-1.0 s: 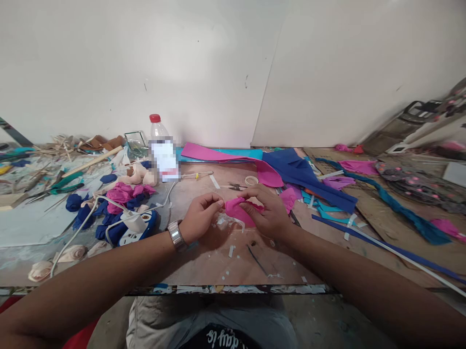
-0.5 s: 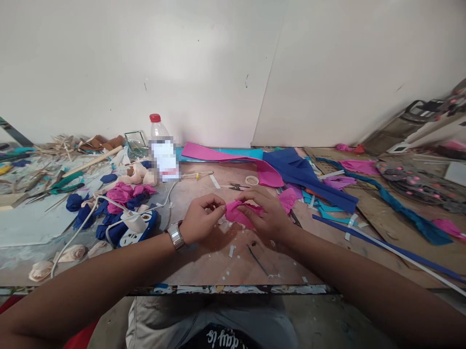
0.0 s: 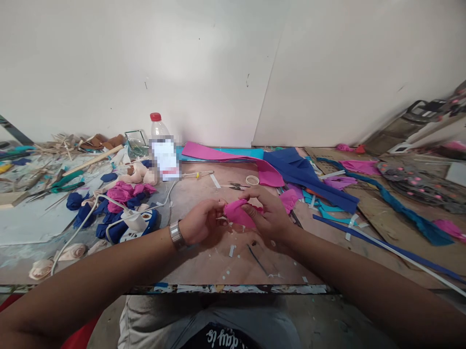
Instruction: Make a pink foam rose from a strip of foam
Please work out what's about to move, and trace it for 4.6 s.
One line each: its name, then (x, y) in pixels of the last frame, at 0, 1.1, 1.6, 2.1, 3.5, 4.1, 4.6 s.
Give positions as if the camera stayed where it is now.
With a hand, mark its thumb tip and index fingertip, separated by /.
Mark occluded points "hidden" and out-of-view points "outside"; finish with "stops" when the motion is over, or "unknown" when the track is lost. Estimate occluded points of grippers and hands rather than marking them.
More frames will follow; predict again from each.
left hand: (229, 203)/(228, 208) (233, 204)/(233, 209) (233, 205)/(234, 201) (237, 211)/(233, 201) (232, 204)/(229, 199) (232, 208)/(234, 197) (234, 208)/(234, 194)
right hand: (242, 204)/(241, 200) (242, 202)/(241, 199) (236, 207)/(233, 204) (234, 212)/(228, 207) (234, 207)/(235, 206) (234, 209)/(233, 205) (234, 209)/(230, 206)

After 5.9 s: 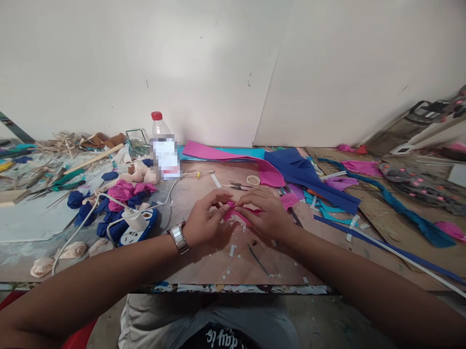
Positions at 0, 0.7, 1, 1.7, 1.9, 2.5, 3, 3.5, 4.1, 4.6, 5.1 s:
left hand: (231, 205)/(233, 198) (230, 207)/(234, 204) (230, 208)/(237, 205) (234, 209)/(232, 187) (235, 211)/(234, 191) (229, 201)/(226, 205) (230, 208)/(232, 196) (231, 203)/(230, 200) (234, 208)/(234, 205) (232, 204)/(231, 201) (236, 207)/(235, 204)
right hand: (234, 208)/(235, 208) (234, 208)/(235, 208) (235, 208)/(236, 210) (234, 210)/(228, 206) (237, 208)/(233, 204) (242, 203)/(245, 199) (234, 208)/(235, 205) (233, 208)/(236, 205) (235, 208)/(238, 210) stops

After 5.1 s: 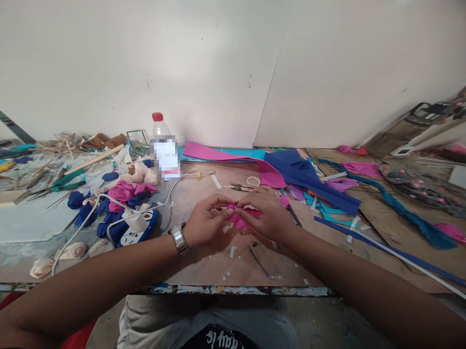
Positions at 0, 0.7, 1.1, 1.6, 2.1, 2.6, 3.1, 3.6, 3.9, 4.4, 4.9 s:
pink foam strip for the rose: (237, 217) (237, 217) (236, 217) (236, 218) (234, 217) (233, 216) (235, 218) (235, 218) (235, 217) (235, 219) (236, 208)
left hand: (237, 208)/(235, 205) (236, 208)/(235, 204) (233, 206)/(234, 199) (236, 207)/(236, 203) (233, 203)/(230, 199) (233, 204)/(232, 203) (235, 206)/(234, 204) (234, 206)/(236, 203) (233, 207)/(239, 197) (234, 207)/(232, 187) (222, 193)/(222, 203)
right hand: (235, 209)/(238, 210) (236, 207)/(238, 209) (238, 208)/(237, 209) (236, 208)/(240, 210) (236, 211)/(238, 210) (237, 209)/(238, 211) (236, 210)/(236, 210) (237, 208)/(237, 212) (235, 210)/(238, 211) (237, 211)/(227, 208) (243, 203)/(237, 197)

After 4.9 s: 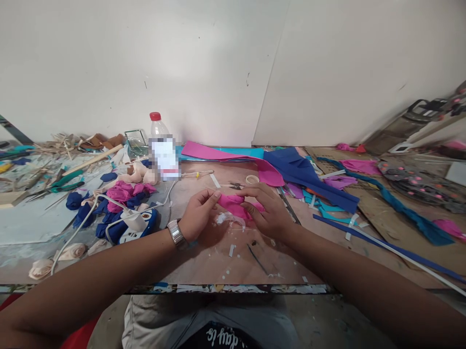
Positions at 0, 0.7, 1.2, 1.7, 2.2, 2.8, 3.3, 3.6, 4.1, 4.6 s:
pink foam strip for the rose: (235, 207) (239, 201) (238, 201) (237, 206) (234, 217) stops
left hand: (221, 192)/(221, 203) (229, 199)/(221, 208) (227, 194)/(221, 202) (227, 210)/(231, 205) (237, 208)/(230, 199) (236, 209)/(234, 204) (235, 205)/(232, 199) (235, 205)/(233, 203) (233, 203)/(233, 200) (234, 206)/(235, 198)
right hand: (242, 202)/(236, 196) (247, 194)/(244, 189) (249, 194)/(245, 188) (243, 197)/(237, 190) (236, 210)/(226, 204) (234, 208)/(236, 208) stops

